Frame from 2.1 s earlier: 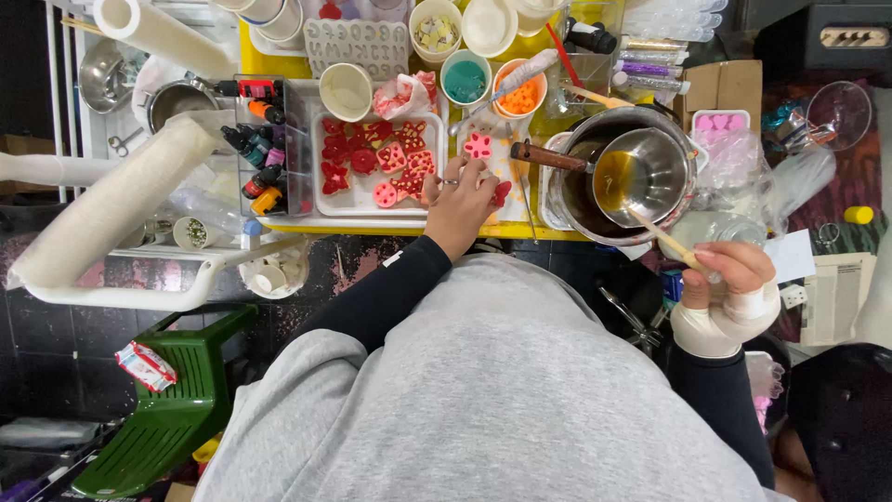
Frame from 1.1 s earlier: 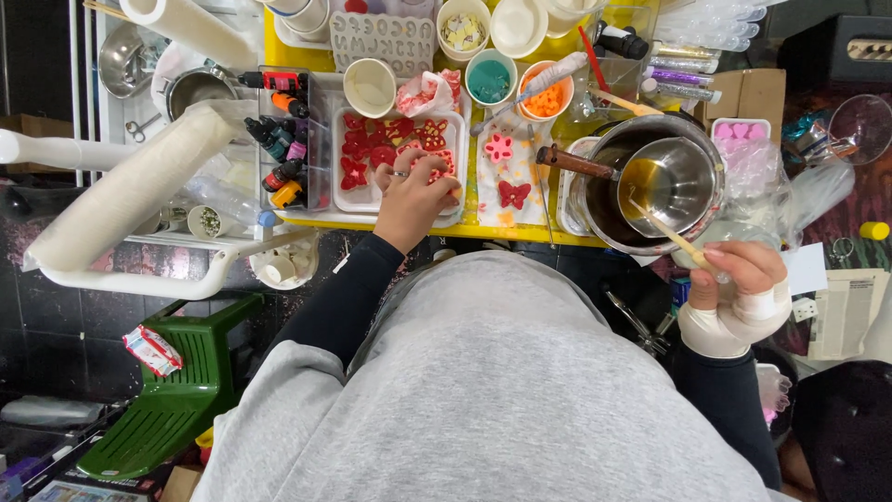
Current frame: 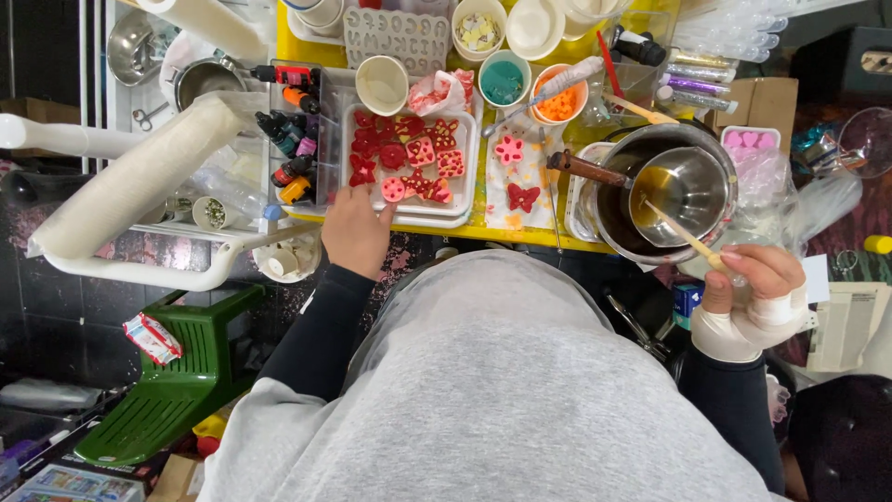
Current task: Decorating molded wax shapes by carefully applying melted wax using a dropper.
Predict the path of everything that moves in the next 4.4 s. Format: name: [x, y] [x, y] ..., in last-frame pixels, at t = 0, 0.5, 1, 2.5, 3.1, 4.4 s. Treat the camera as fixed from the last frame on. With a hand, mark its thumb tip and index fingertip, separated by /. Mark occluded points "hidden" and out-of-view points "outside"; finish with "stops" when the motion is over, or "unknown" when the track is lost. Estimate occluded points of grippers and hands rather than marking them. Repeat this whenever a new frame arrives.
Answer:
plastic dropper: [693, 241] [690, 240] [687, 239] [715, 274] [714, 271] [698, 242]
round red wax shape: [392, 156] [392, 156] [392, 158] [498, 216] [495, 206] [495, 190]
left hand: [392, 203]/[372, 184] [397, 206]/[381, 189] [407, 169]/[381, 166] [487, 233]/[487, 207] [490, 222]/[489, 195] [394, 171]/[386, 138]
right hand: [702, 265]/[727, 262] [701, 263]/[723, 261] [701, 263]/[719, 263] [712, 292]/[740, 289] [710, 286]/[738, 283] [706, 266]/[729, 262]

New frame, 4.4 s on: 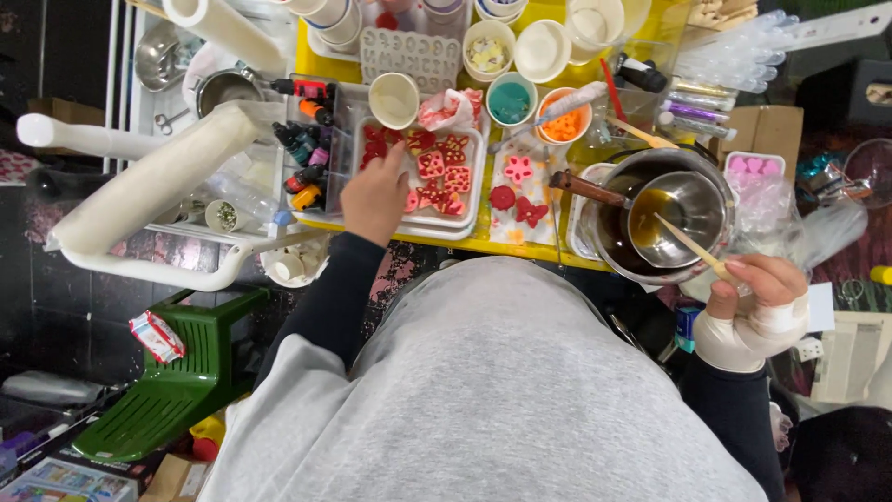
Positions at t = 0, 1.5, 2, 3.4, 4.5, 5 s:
plastic dropper: [700, 251] [713, 278] [717, 290] [699, 257] [712, 256] [677, 255]
small steel saucepan with wooden handle: [676, 219] [676, 219] [676, 219] [676, 219] [659, 208] [658, 212]
red wax shape with yellow details: [420, 138] [541, 194] hidden [547, 187] hidden hidden
left hand: [405, 174]/[399, 142] [549, 208]/[540, 177] [546, 202]/[528, 177] [562, 244]/[559, 239] [573, 198]/[574, 180] [573, 204]/[577, 184]
right hand: [707, 275]/[731, 272] [713, 305]/[740, 301] [715, 313]/[740, 309] [726, 293]/[742, 296] [726, 277]/[744, 268] [690, 274]/[698, 268]

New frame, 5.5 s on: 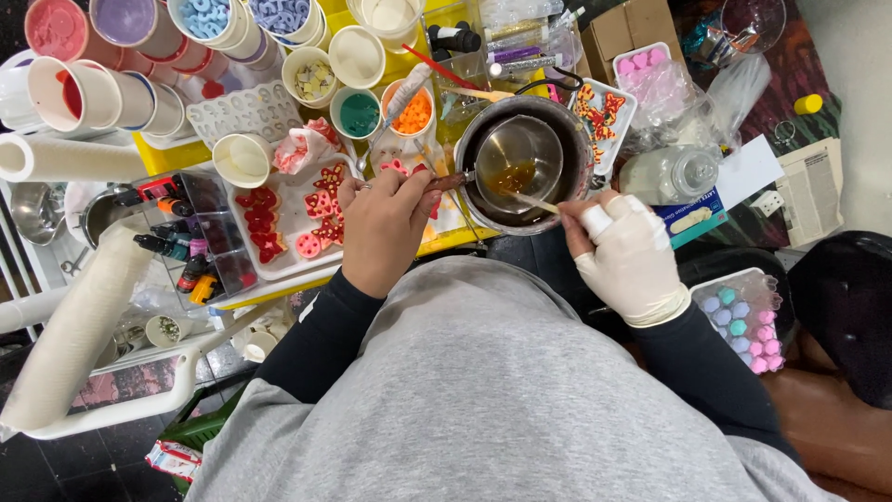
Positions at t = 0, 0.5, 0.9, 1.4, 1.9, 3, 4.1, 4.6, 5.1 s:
plastic dropper: [544, 205] [567, 194] [571, 188] [574, 180] [568, 181] [562, 185] [575, 180] [587, 173] [582, 176]
left hand: [436, 193]/[429, 176] [436, 195]/[431, 180] [436, 195]/[429, 180] [434, 195]/[427, 178] [431, 193]/[426, 178] [430, 194]/[425, 179] [425, 188]/[386, 138] [389, 224]/[349, 198] [396, 228]/[367, 196]
right hand: [563, 219]/[568, 211] [596, 212]/[605, 194] [609, 202]/[615, 186] [629, 189]/[619, 187] [620, 187]/[613, 186] [615, 192]/[598, 183] [633, 186]/[629, 185] [648, 182]/[641, 183] [639, 184]/[641, 180]

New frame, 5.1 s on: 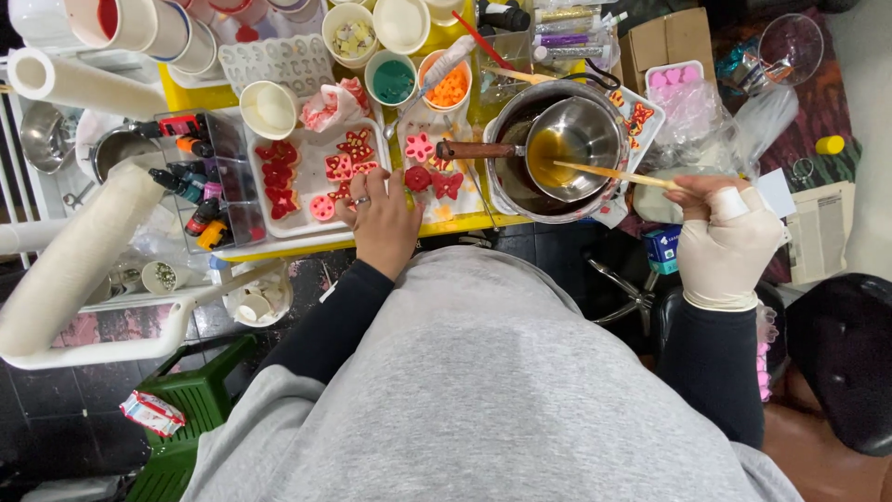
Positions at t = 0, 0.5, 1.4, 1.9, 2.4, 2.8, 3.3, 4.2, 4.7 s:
plastic dropper: [624, 176] [633, 172] [658, 147] [660, 156] [664, 157] [667, 152] [689, 209] [652, 213] [652, 214]
round red wax shape: [417, 179] [419, 176] [469, 200] [506, 203] [505, 203] [518, 204] [534, 206] stops
left hand: [422, 208]/[398, 171] [426, 192]/[407, 166] [481, 220]/[464, 179] [516, 226]/[503, 182] [516, 228]/[499, 186] [526, 230]/[515, 181] [544, 234]/[532, 182] [538, 232]/[525, 181] [538, 232]/[524, 185]
right hand: [682, 191]/[686, 187] [675, 191]/[685, 185] [723, 139]/[710, 146] [728, 149]/[715, 148] [734, 151]/[720, 149] [763, 148]/[737, 147] [781, 237]/[764, 213] [723, 241]/[721, 218] [721, 239]/[721, 219]

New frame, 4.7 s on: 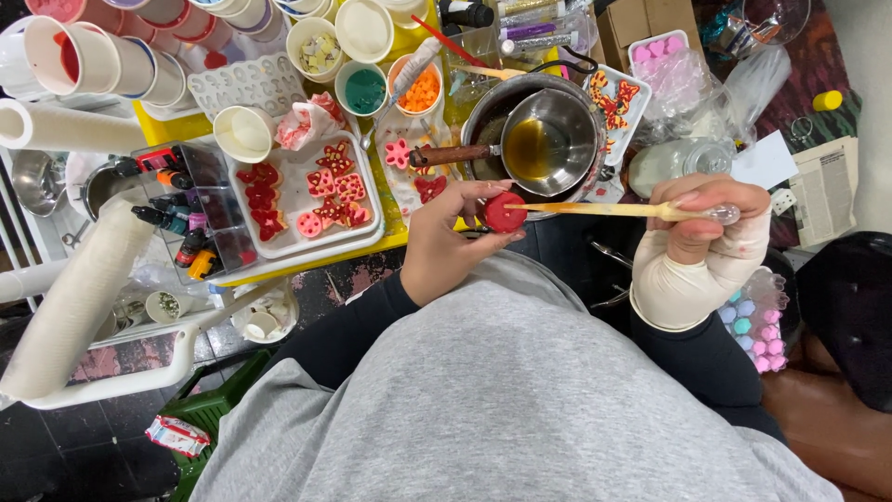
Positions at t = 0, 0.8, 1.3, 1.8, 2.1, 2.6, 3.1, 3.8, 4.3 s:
plastic dropper: [624, 211] [624, 209] [655, 214] [635, 215] [632, 214] [632, 215] [631, 214] [624, 235] [609, 232]
right hand: [694, 233]/[695, 209] [692, 233]/[693, 210] [742, 243]/[732, 214] [708, 244]/[705, 217] [701, 243]/[706, 211] [702, 243]/[699, 216] [703, 241]/[700, 214] [697, 269]/[694, 237] [670, 266]/[673, 234]

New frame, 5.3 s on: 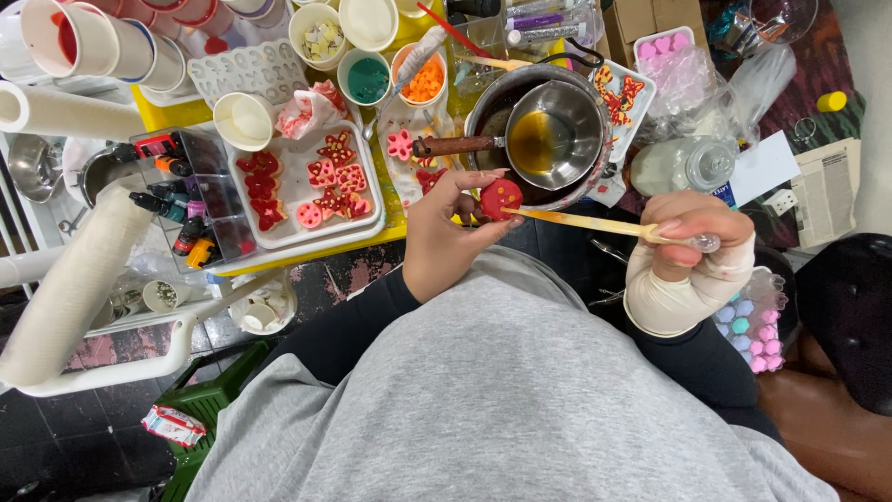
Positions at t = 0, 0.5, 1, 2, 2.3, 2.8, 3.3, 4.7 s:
plastic dropper: [610, 226] [647, 229] [604, 215] [603, 214] [641, 212] [688, 179] [665, 167] [663, 176]
round red wax shape: [500, 199] [500, 199] [501, 201] [504, 200] [503, 202] [460, 227] [397, 232] hidden
left hand: [518, 220]/[495, 176] [515, 219]/[492, 178] [517, 221]/[496, 178] [518, 223]/[496, 178] [517, 222]/[496, 179] [473, 247]/[452, 201] [411, 246]/[388, 221] [433, 206]/[414, 171]
right hand: [672, 260]/[678, 228] [737, 268]/[729, 233] [664, 249]/[668, 218] [663, 247]/[669, 213] [732, 250]/[729, 213] [780, 193]/[759, 184] [751, 175]/[732, 169] [749, 187]/[726, 183]

